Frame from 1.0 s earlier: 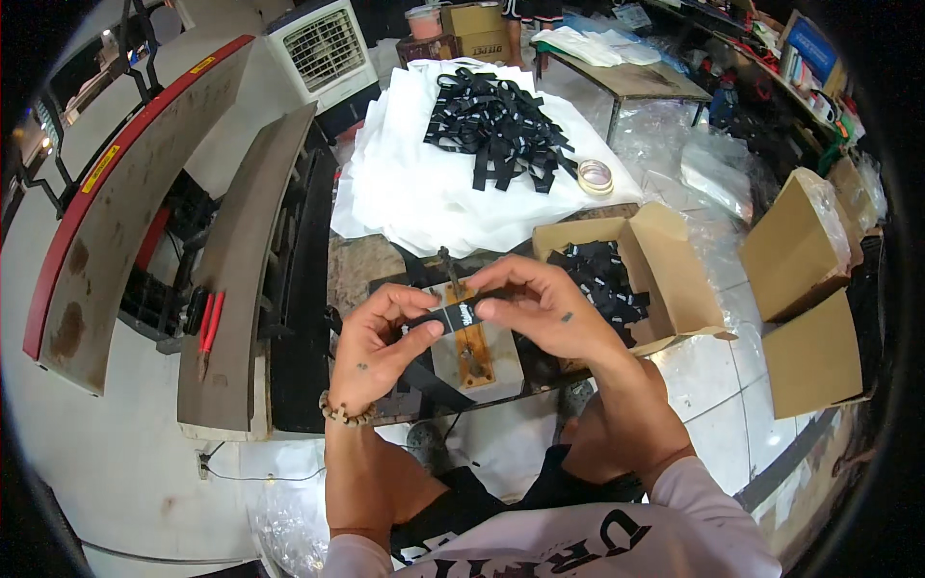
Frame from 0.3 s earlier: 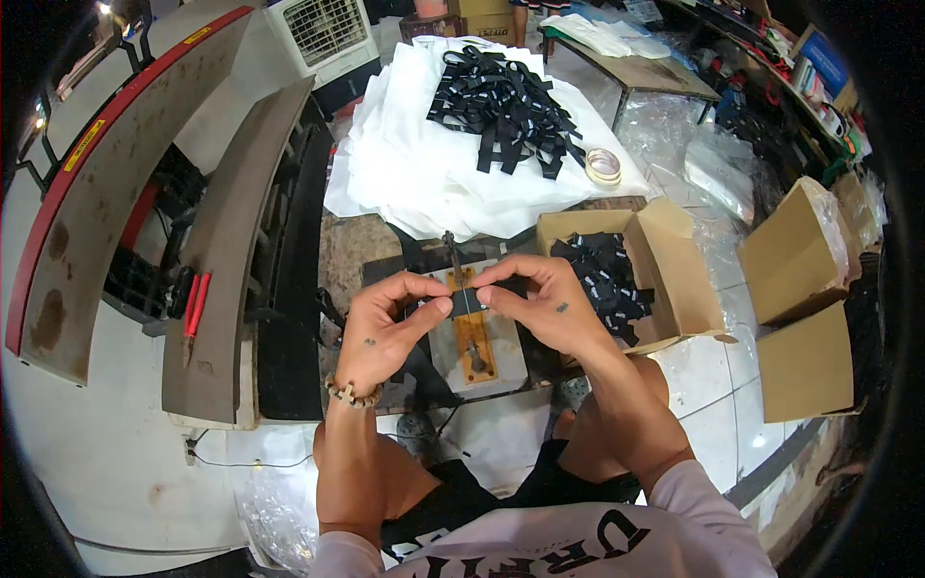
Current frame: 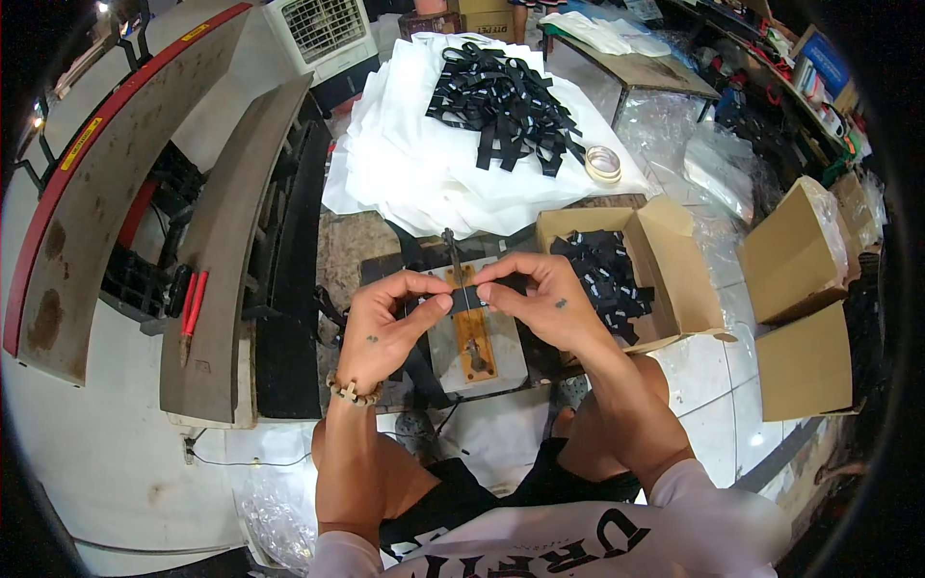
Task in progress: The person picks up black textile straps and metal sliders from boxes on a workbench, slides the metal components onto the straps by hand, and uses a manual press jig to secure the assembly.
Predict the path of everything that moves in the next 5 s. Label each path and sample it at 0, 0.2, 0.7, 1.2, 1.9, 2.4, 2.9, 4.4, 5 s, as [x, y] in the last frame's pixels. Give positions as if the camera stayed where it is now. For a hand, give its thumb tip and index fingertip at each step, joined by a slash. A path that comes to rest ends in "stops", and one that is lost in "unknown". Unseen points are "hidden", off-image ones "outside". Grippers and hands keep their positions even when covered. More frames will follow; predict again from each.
long black printed strap: [461, 299] [462, 299] [460, 300] [411, 297] [456, 306] [463, 300] [463, 299] [459, 312] [464, 301]
left hand: [448, 303]/[448, 291] [448, 302]/[448, 291] [448, 304]/[448, 293] [399, 305]/[401, 285] [443, 311]/[437, 288] [446, 304]/[446, 293] [449, 303]/[449, 292] [443, 321]/[436, 298] [447, 303]/[444, 295]
right hand: [484, 291]/[475, 281] [484, 291]/[476, 281] [483, 294]/[476, 285] [582, 267]/[584, 255] [487, 301]/[480, 291] [492, 290]/[481, 282] [492, 292]/[484, 285] [496, 303]/[488, 279] [495, 292]/[484, 283]

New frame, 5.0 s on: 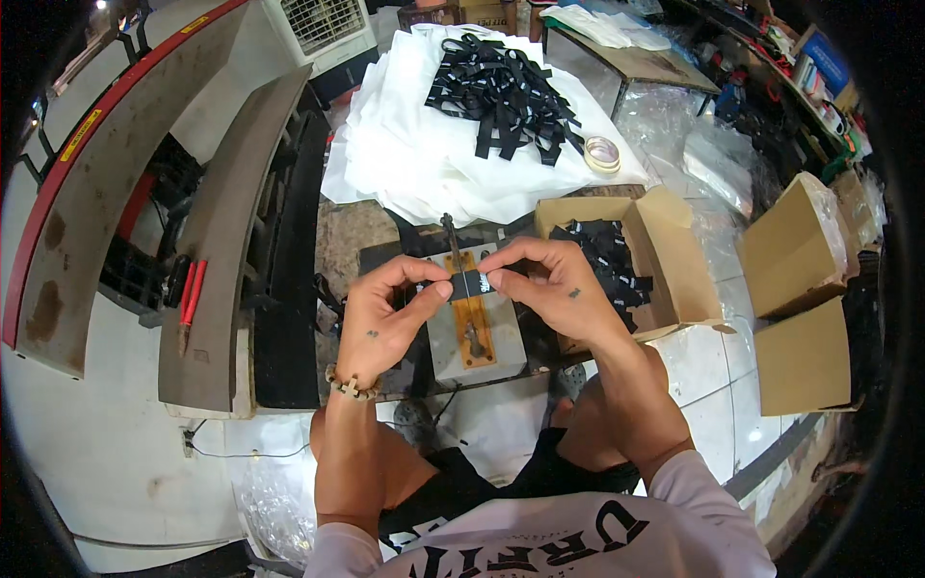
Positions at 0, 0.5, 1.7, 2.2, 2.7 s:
long black printed strap: [462, 286] [460, 287] [450, 292] [436, 292] [455, 285]
short black strap piece: hidden hidden [482, 282] [570, 241] hidden
left hand: [446, 288]/[443, 280] [444, 289]/[444, 279] [442, 292]/[444, 282] [427, 302]/[421, 272] [441, 293]/[435, 266]
right hand: [494, 277]/[483, 268] [492, 278]/[480, 269] [493, 278]/[483, 271] [579, 259]/[582, 244] [489, 280]/[478, 255]

